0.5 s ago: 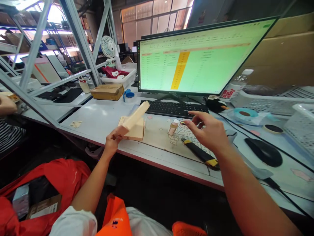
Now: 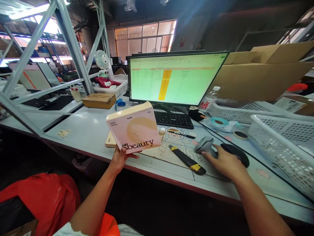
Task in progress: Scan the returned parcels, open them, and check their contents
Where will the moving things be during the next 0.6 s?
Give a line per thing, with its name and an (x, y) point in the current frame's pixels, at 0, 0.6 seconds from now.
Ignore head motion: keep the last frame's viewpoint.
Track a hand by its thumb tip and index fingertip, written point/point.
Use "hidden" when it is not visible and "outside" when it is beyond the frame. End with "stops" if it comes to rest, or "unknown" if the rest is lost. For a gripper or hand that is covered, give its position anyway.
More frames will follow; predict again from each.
pink Sbeauty box: (134, 128) (120, 144)
gray barcode scanner: (215, 152) (221, 155)
left hand: (124, 145)/(129, 137) (130, 141)/(142, 137)

